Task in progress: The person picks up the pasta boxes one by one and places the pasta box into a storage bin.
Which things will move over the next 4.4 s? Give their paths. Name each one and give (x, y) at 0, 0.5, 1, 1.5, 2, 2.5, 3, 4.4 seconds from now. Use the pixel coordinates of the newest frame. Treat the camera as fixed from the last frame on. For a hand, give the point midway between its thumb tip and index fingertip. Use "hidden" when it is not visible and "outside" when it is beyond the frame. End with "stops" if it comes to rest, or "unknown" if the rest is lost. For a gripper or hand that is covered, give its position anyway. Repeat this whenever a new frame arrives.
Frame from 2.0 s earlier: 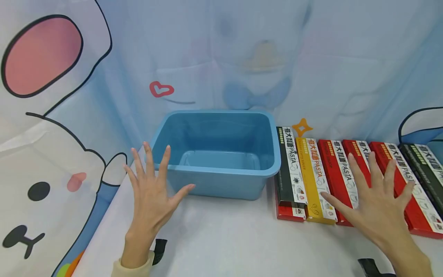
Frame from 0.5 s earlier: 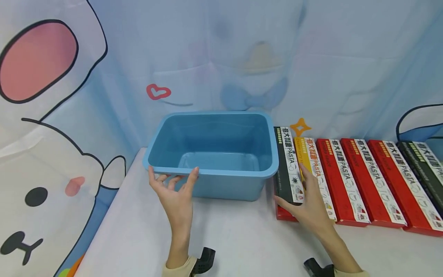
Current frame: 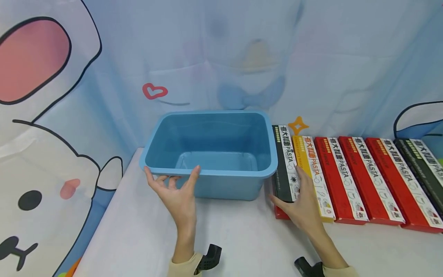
dark green pasta box: (286, 163) (286, 163) (286, 162) (288, 166) (302, 173) (326, 162) (285, 139) (209, 155)
right hand: (294, 180) (297, 183) (298, 184) (304, 185) (325, 193) (360, 190) (324, 159) (234, 149)

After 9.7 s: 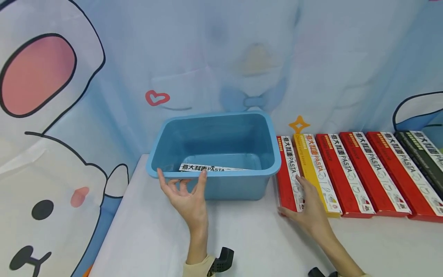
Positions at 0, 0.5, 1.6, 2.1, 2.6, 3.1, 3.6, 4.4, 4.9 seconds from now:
red pasta box: (289, 175) (289, 174) (288, 172) (287, 172) (292, 174) (321, 157) (285, 139) (228, 148) (221, 150)
right hand: (298, 190) (298, 193) (297, 190) (300, 192) (309, 194) (344, 184) (318, 163) (259, 150) (245, 149)

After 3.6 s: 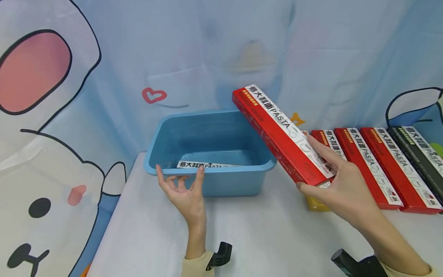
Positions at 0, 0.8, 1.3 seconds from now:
red pasta box: (281, 135) (225, 145) (218, 147)
right hand: (313, 158) (256, 146) (242, 145)

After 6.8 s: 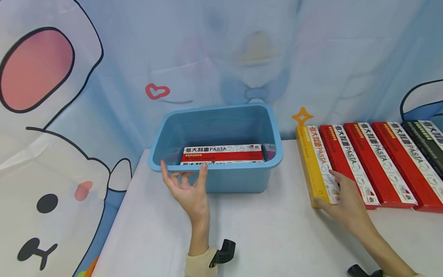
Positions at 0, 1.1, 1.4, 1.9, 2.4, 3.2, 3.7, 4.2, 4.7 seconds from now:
yellow pasta box: (318, 165) (316, 163) (315, 164) (313, 166) (324, 163) (294, 118) (235, 126) (222, 146) (219, 153)
right hand: (332, 185) (331, 185) (332, 186) (335, 187) (349, 186) (329, 143) (273, 131) (254, 144) (249, 149)

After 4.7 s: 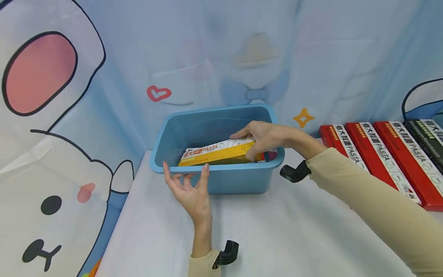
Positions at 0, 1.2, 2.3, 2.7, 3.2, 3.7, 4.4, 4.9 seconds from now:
red pasta box: (341, 147) (341, 147) (341, 147) (341, 147) (341, 147) (353, 166) (349, 167) (347, 165)
right hand: (250, 149) (253, 154) (275, 126) (339, 134) (370, 165) (374, 168) (363, 180) (357, 179)

